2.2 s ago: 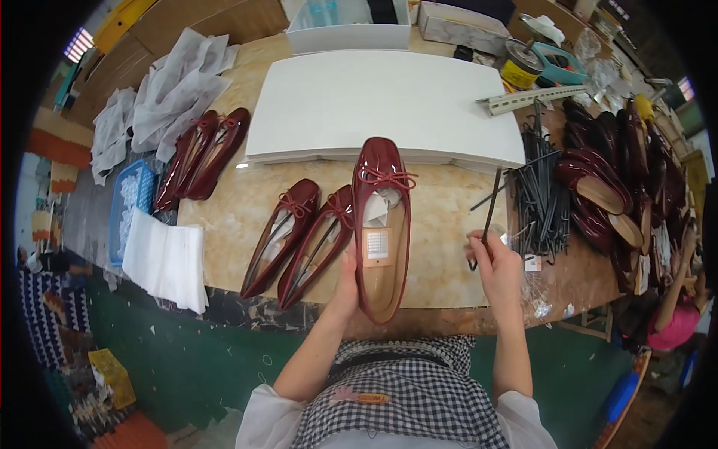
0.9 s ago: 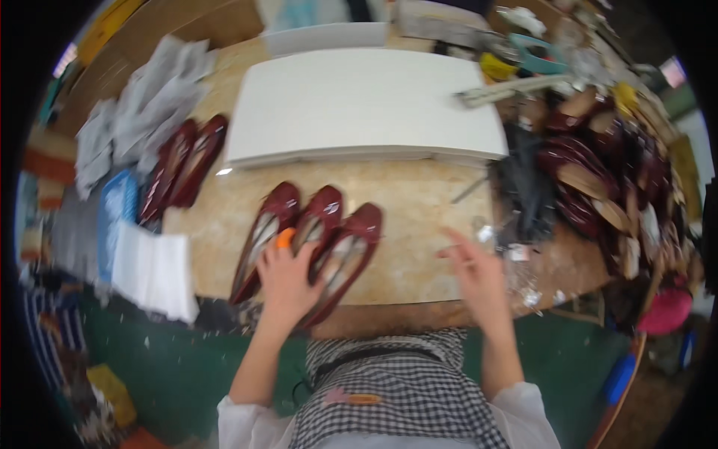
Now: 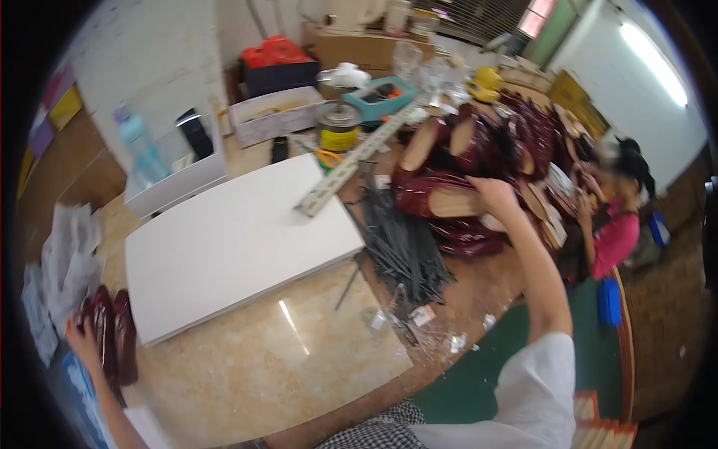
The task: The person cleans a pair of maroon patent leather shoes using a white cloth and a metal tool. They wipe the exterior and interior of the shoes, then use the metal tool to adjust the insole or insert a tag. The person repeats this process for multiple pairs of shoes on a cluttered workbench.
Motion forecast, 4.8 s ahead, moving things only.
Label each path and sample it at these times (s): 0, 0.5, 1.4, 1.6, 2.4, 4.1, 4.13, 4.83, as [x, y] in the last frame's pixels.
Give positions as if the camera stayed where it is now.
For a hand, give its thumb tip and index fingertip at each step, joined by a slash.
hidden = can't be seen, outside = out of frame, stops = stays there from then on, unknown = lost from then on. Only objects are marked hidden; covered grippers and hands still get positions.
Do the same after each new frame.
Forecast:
maroon patent shoe: hidden [275, 375] [248, 394] stops
maroon patent shoe: hidden [296, 334] [281, 375] [281, 375] [281, 375] [274, 355] [279, 357] [269, 342]
maroon patent shoe: [443, 201] [323, 302] [325, 355] [325, 355] [324, 343] [301, 345] stops
white tissue paper: hidden [192, 273] [240, 241] [227, 261] [331, 373] [304, 327] stops
white tissue paper: hidden hidden hidden hidden [228, 255] [291, 367] [288, 386] [267, 348]
left hand: [82, 322]/[73, 314] [297, 375]/[256, 349] [230, 247]/[214, 222] [252, 286]/[243, 277] [371, 407]/[358, 402] [308, 394]/[308, 388] [324, 400]/[318, 399] [307, 360]/[291, 356]
right hand: [479, 192]/[470, 178] [350, 336]/[340, 317] [356, 313]/[350, 290] [376, 312]/[376, 287] [344, 362]/[331, 347] [308, 368]/[287, 350] [307, 372]/[284, 361] [284, 338]/[271, 315]

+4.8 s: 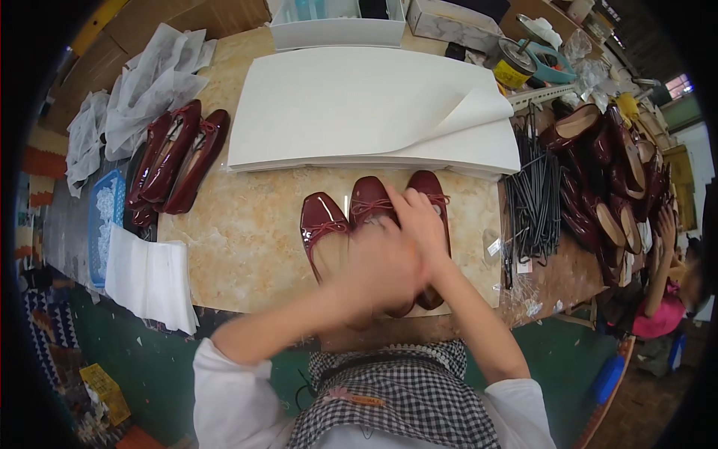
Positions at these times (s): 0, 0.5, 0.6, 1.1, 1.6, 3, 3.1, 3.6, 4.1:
maroon patent shoe: [326, 236] [326, 236] [326, 236] [326, 236] [332, 256] [333, 231] [338, 229] [348, 225] [329, 221]
maroon patent shoe: [374, 219] [383, 242] [386, 247] stops
white tissue paper: [370, 110] [415, 217] [431, 258] [371, 223] [332, 252] [326, 198] [334, 194] [349, 190] [328, 195]
black support rod: hidden hidden hidden hidden hidden hidden [525, 226] [495, 254] [364, 243]
left hand: [413, 251]/[394, 242] [453, 266]/[456, 253] [460, 328]/[471, 312] [343, 276]/[340, 256] [383, 321]/[374, 317] [298, 253]/[334, 236] [300, 250]/[334, 233] [316, 247]/[337, 228] [303, 247]/[322, 218]
right hand: [393, 221]/[394, 190] [475, 253]/[464, 229] [461, 259]/[444, 240] [364, 256]/[357, 213] [340, 247]/[332, 210] [539, 239]/[545, 214] [535, 264]/[533, 232] [483, 252]/[480, 238] [394, 282]/[375, 248]

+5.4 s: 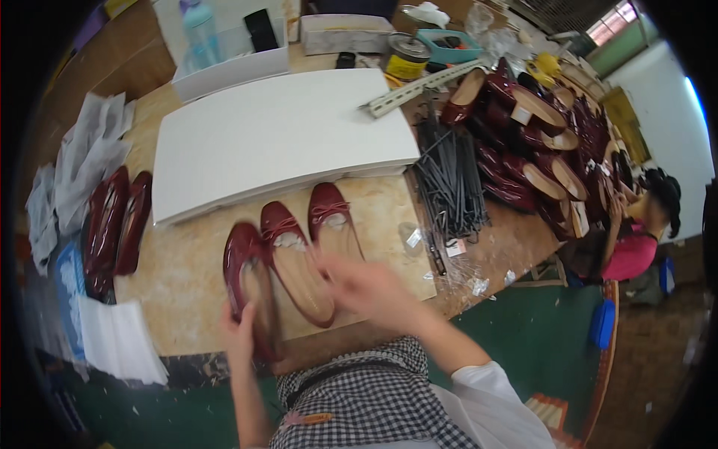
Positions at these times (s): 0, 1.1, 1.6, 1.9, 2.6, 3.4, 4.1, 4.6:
maroon patent shoe: [251, 290] [224, 302] [224, 302] [224, 302] [224, 302] [224, 302] [167, 301] [80, 231]
maroon patent shoe: [297, 264] [269, 259] [275, 266] [257, 288] [257, 288] [257, 288] [201, 261] [96, 232]
maroon patent shoe: [335, 233] [335, 233] [335, 233] [335, 233] [284, 248] [306, 265] [242, 292] [109, 237]
white tissue paper: [334, 221] [334, 221] [334, 221] [334, 221] [280, 216] hidden hidden hidden
white tissue paper: [288, 240] [269, 230] [276, 240] hidden hidden hidden hidden hidden
black support rod: [254, 290] [221, 313] [221, 313] [221, 313] [221, 313] [221, 313] hidden hidden
black support rod: hidden [292, 251] [278, 264] [257, 294] [257, 294] [257, 294] hidden hidden
left hand: [243, 306]/[231, 290] [271, 285]/[264, 257] [273, 286]/[268, 266] [322, 278]/[301, 247] [265, 267]/[282, 249] [293, 285]/[298, 260] [206, 299]/[200, 281] [65, 213]/[55, 214]
right hand: [344, 277]/[335, 248] [314, 286]/[307, 263] [293, 294]/[289, 265] [457, 188]/[465, 189] [353, 302]/[343, 272] [319, 289]/[320, 263] [370, 281]/[359, 262] [463, 211]/[467, 193]

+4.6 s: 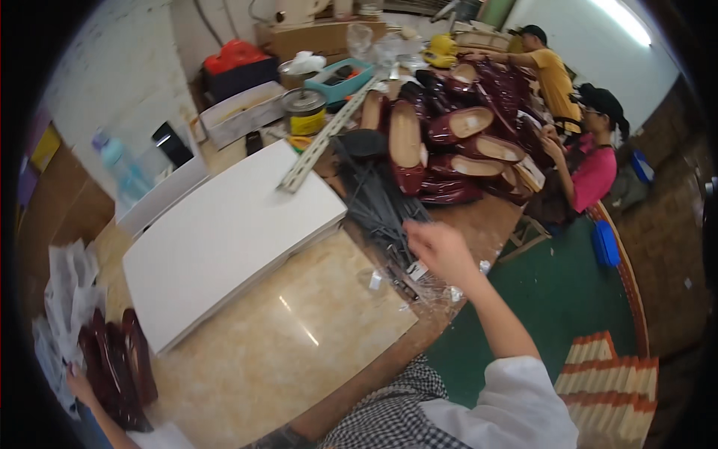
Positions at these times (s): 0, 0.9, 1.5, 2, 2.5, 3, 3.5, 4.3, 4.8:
maroon patent shoe: [406, 146] [387, 288] [266, 374] [260, 372] stops
maroon patent shoe: hidden [476, 133] [443, 201] [276, 347] stops
maroon patent shoe: hidden hidden [436, 170] [333, 327] [316, 301] [335, 319] stops
white tissue paper: [230, 241] [230, 241] [230, 241] [228, 239] [370, 369] [388, 272] [342, 308] hidden hidden
white tissue paper: hidden hidden hidden hidden [227, 248] [227, 248] [227, 248] [326, 320] [299, 303]
left hand: [76, 358]/[68, 361] [341, 339]/[346, 327] [306, 387]/[290, 380] [208, 253]/[188, 236] [370, 387]/[360, 373] [379, 332]/[354, 315] [405, 359]/[373, 352] [378, 362]/[369, 358] [313, 341]/[304, 327]
right hand: [414, 240]/[411, 222] [470, 121]/[465, 114] [459, 201]/[451, 192] [333, 339]/[322, 315] [358, 347]/[346, 334] [382, 286]/[373, 274] [340, 306]/[329, 280] [369, 308]/[358, 296] [313, 335]/[293, 309]

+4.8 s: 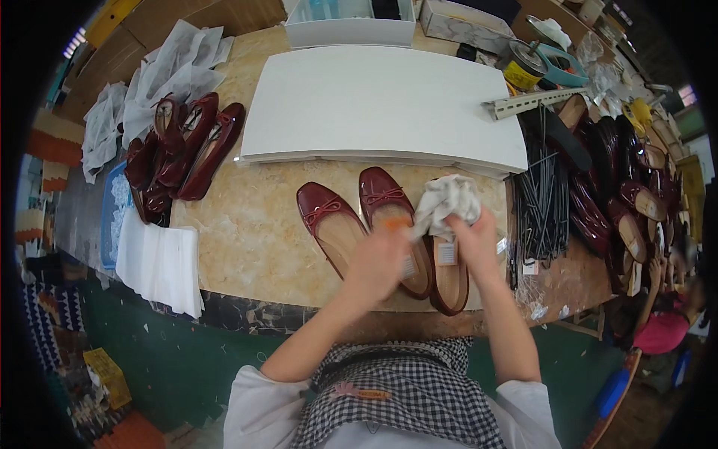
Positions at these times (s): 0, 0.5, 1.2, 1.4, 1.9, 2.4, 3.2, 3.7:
maroon patent shoe: [334, 230] [334, 230] [334, 230] [334, 230] [337, 224] [342, 234] [382, 232] [367, 218]
maroon patent shoe: [393, 224] [392, 226] [382, 209] stops
white tissue paper: [447, 203] [391, 216] [387, 208] [386, 205] [386, 205] [386, 205] hidden hidden
white tissue paper: [381, 103] [381, 103] [471, 211] [451, 265] [366, 255] [342, 227] [386, 204] [369, 191]
left hand: [421, 246]/[416, 228] [437, 292]/[417, 274] [467, 279]/[458, 264] [431, 277]/[428, 266] [397, 283]/[384, 274] [400, 302]/[382, 296] [356, 250]/[408, 250] [313, 235]/[379, 233]
right hand: [426, 240]/[427, 205] [396, 212]/[396, 178] [484, 240]/[479, 219] [438, 259]/[424, 235] [373, 243]/[359, 227] [337, 211]/[323, 179] [541, 224]/[541, 206] [513, 206]/[515, 199]

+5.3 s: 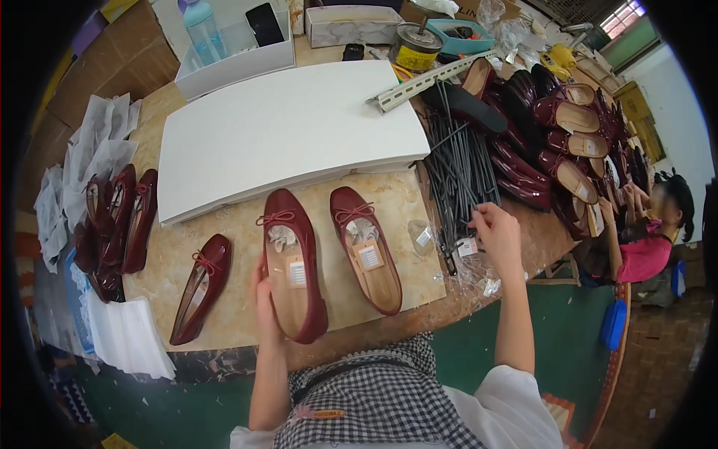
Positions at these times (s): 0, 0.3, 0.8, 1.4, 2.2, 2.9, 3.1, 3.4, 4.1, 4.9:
maroon patent shoe: [293, 265] [295, 261] [283, 261] [241, 285] [241, 285] [241, 285] [241, 285] [248, 271] hidden hidden
maroon patent shoe: [366, 250] [366, 250] [366, 250] [366, 250] [291, 256] [281, 265] [291, 284] [267, 303] hidden hidden
maroon patent shoe: hidden hidden hidden hidden hidden hidden hidden hidden [571, 123] [344, 314]
white tissue paper: [360, 229] [360, 229] [360, 229] [360, 229] [289, 234] hidden hidden hidden hidden hidden
black support rod: [471, 202] [341, 235] [302, 248] [270, 274] [236, 303] [236, 303] [236, 303] hidden hidden hidden
black support rod: hidden hidden hidden hidden [316, 256] [293, 255] [281, 277] [268, 304] hidden hidden
left hand: [279, 277]/[280, 251] [277, 278]/[303, 258] [291, 292]/[278, 254] [277, 290]/[253, 261] [293, 278]/[293, 249] [286, 297]/[297, 261] [290, 314]/[272, 289] [250, 309]/[239, 295] [179, 176]/[176, 152] [326, 315]/[304, 298]
right hand: [472, 210]/[474, 204] [369, 287]/[358, 251] [315, 288]/[305, 256] [454, 213]/[459, 206] [344, 293]/[329, 266] [308, 287]/[300, 257] [350, 294]/[339, 269] [338, 292]/[326, 275] [558, 141]/[572, 134] [468, 192]/[463, 189]

